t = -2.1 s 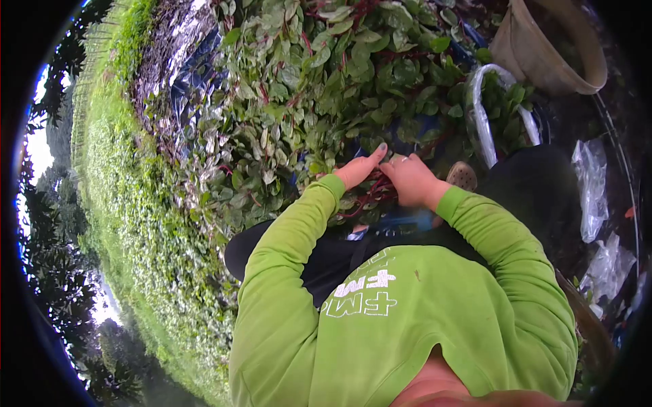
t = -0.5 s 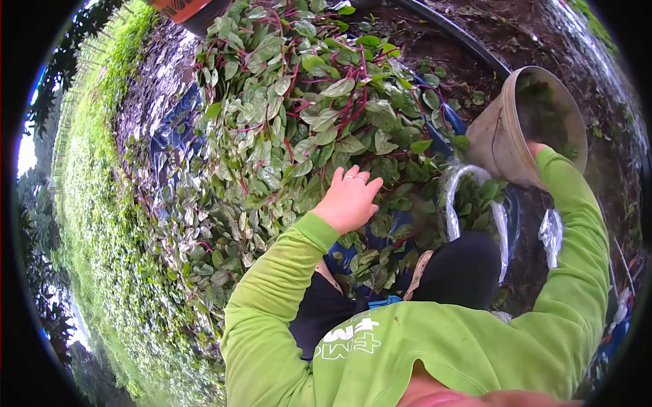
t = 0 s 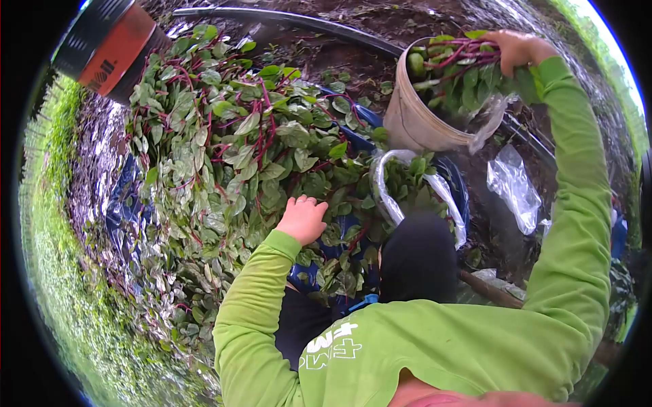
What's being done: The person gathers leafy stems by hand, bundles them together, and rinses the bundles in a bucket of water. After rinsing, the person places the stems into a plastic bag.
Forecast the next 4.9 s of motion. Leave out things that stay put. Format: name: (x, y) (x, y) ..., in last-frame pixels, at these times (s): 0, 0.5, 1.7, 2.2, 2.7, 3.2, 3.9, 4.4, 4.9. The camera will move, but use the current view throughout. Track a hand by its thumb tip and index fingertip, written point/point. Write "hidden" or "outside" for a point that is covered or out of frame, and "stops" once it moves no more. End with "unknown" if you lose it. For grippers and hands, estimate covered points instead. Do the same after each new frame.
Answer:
bundle of leafy red stems: (469, 69) (433, 97) (160, 117) (268, 107) (392, 117) (376, 200) (430, 204) (410, 202) (413, 203)
clear plastic bag with rolled rim: (416, 191) (416, 191) (416, 191) (416, 191) (422, 204) (434, 191) (421, 199) (425, 205) (433, 202)
left hand: (321, 228)/(323, 205) (325, 224)/(324, 202) (211, 134)/(220, 122) unknown
right hand: (508, 77)/(475, 42) (443, 112)/(434, 94) (148, 81)/(127, 41) unknown

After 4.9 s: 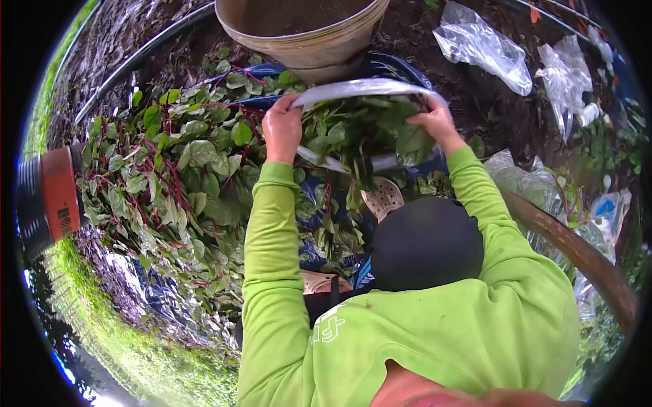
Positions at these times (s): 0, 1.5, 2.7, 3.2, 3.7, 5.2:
bundle of leafy red stems: hidden hidden (311, 240) (312, 253) (313, 264) (326, 264)
left hand: (299, 106)/(297, 96) (315, 100)/(316, 92) (324, 239)/(326, 230) (333, 180)/(336, 168) (303, 235)/(297, 226) (313, 221)/(305, 214)
right hand: (409, 119)/(410, 100) (417, 109)/(418, 93) (319, 252)/(308, 246) (331, 265)/(330, 260) (327, 291)/(321, 283) (331, 251)/(329, 249)

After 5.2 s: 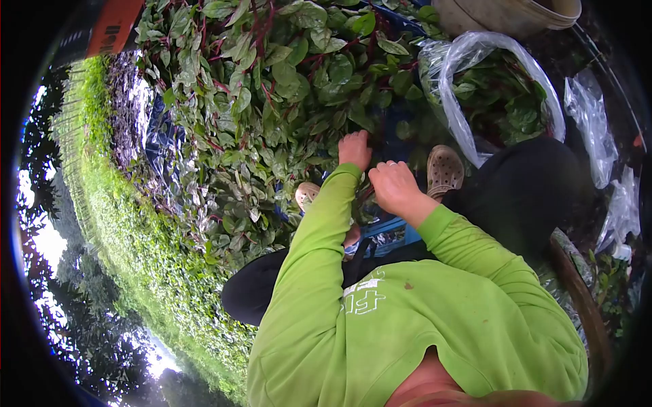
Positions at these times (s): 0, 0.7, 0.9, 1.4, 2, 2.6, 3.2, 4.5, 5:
bundle of leafy red stems: (365, 195) (355, 188) (349, 191) (345, 195) (339, 196) (340, 198) (331, 207) (341, 208) (335, 212)
left hand: (370, 149)/(367, 138) (344, 119)/(341, 100) (337, 133)/(338, 113) (295, 149)/(292, 146) (315, 105)/(317, 95) (328, 111)/(318, 112) (320, 198)/(331, 192) (322, 139)/(326, 130) (313, 146)/(313, 145)
right hand: (379, 186)/(378, 183) (371, 183)/(368, 176) (369, 182)/(361, 168) (372, 187)/(371, 179) (363, 187)/(361, 180) (362, 188)/(360, 182) (350, 198)/(347, 196) (360, 198)/(357, 193) (360, 198)/(355, 193)

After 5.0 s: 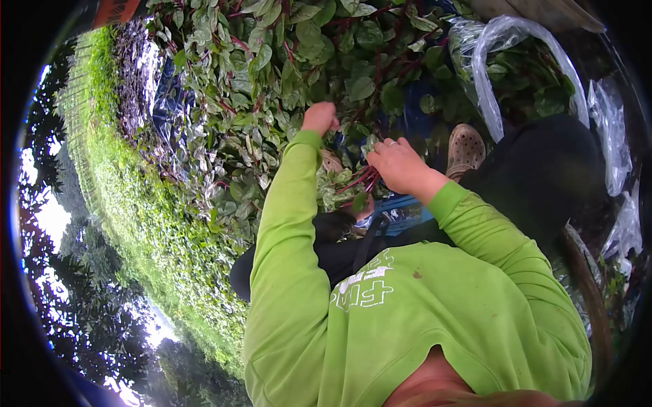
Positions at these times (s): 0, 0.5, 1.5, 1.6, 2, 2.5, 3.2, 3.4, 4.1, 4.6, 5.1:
bundle of leafy red stems: (354, 181) (361, 179) (369, 177) (376, 171) (360, 164) (384, 169) (362, 153) (357, 162) (347, 177) (345, 181) (343, 181)
left hand: (333, 112)/(333, 111) (351, 115)/(347, 104) (382, 73)/(372, 71) (381, 73)/(372, 69) (354, 125)/(360, 117) (410, 57)/(411, 52) (345, 130)/(350, 121) (349, 139)/(354, 136) (360, 131)/(367, 139) (353, 132)/(360, 122) (344, 133)/(352, 145)
right hand: (382, 168)/(377, 162) (381, 170)/(379, 166) (383, 170)/(380, 167) (388, 165)/(387, 161) (383, 146)/(380, 140) (390, 162)/(384, 156) (387, 138)/(388, 132) (381, 149)/(379, 143) (368, 160)/(363, 154) (362, 166)/(356, 158) (359, 166)/(349, 161)

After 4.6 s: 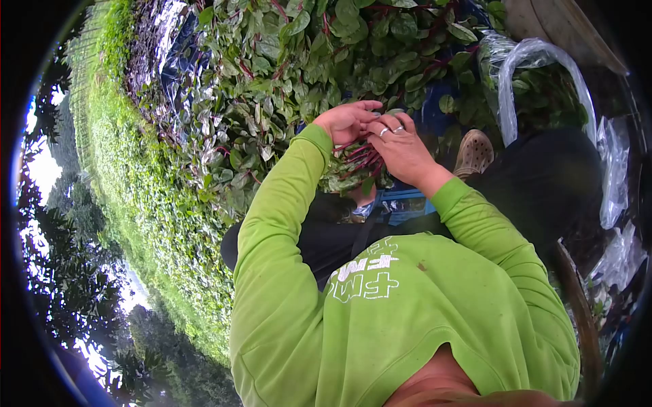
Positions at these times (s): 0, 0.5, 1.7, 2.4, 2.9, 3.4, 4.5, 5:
bundle of leafy red stems: (359, 161) (356, 160) (354, 161) (381, 149) (403, 148) (401, 126) (408, 142) (384, 140)
left hand: (375, 114)/(382, 107) (365, 114)/(370, 127) (284, 125)/(282, 129) (374, 168)/(380, 146) (441, 73)/(443, 61) (413, 64)/(417, 58) (448, 69)/(455, 65) (382, 110)/(385, 103)
right hand: (380, 148)/(374, 139) (377, 148)/(368, 141) (378, 144)/(373, 141) (391, 155)/(389, 144) (416, 146)/(415, 139) (427, 129)/(424, 124) (423, 136)/(419, 129) (412, 130)/(409, 125)

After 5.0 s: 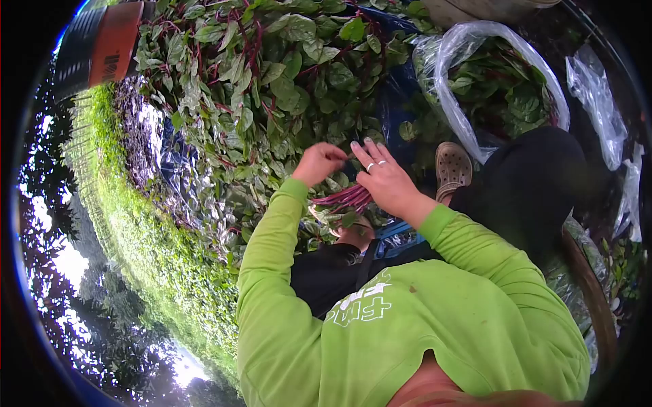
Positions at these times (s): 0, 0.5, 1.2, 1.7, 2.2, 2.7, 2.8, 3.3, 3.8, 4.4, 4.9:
bundle of leafy red stems: (346, 199) (366, 197) (352, 209) (360, 206) (364, 233) (356, 216) (355, 216) (339, 222) (335, 223) (342, 236) (339, 247)
left hand: (343, 166)/(345, 159) (370, 118)/(367, 110) (306, 180)/(306, 169) (369, 199)/(374, 189) (360, 191)/(358, 182) (344, 201)/(348, 193) (346, 201)/(351, 196) (309, 162)/(315, 158) (295, 190)/(301, 181) (329, 213)/(312, 194) (316, 200)/(310, 193)
right hand: (368, 181)/(364, 177) (375, 189)/(371, 183) (372, 199)/(367, 193) (378, 194)/(377, 191) (384, 223)/(384, 220) (375, 197)/(375, 193) (375, 202)/(374, 198) (357, 206)/(356, 201) (358, 211)/(351, 205) (355, 228)/(351, 226) (355, 234)/(352, 231)

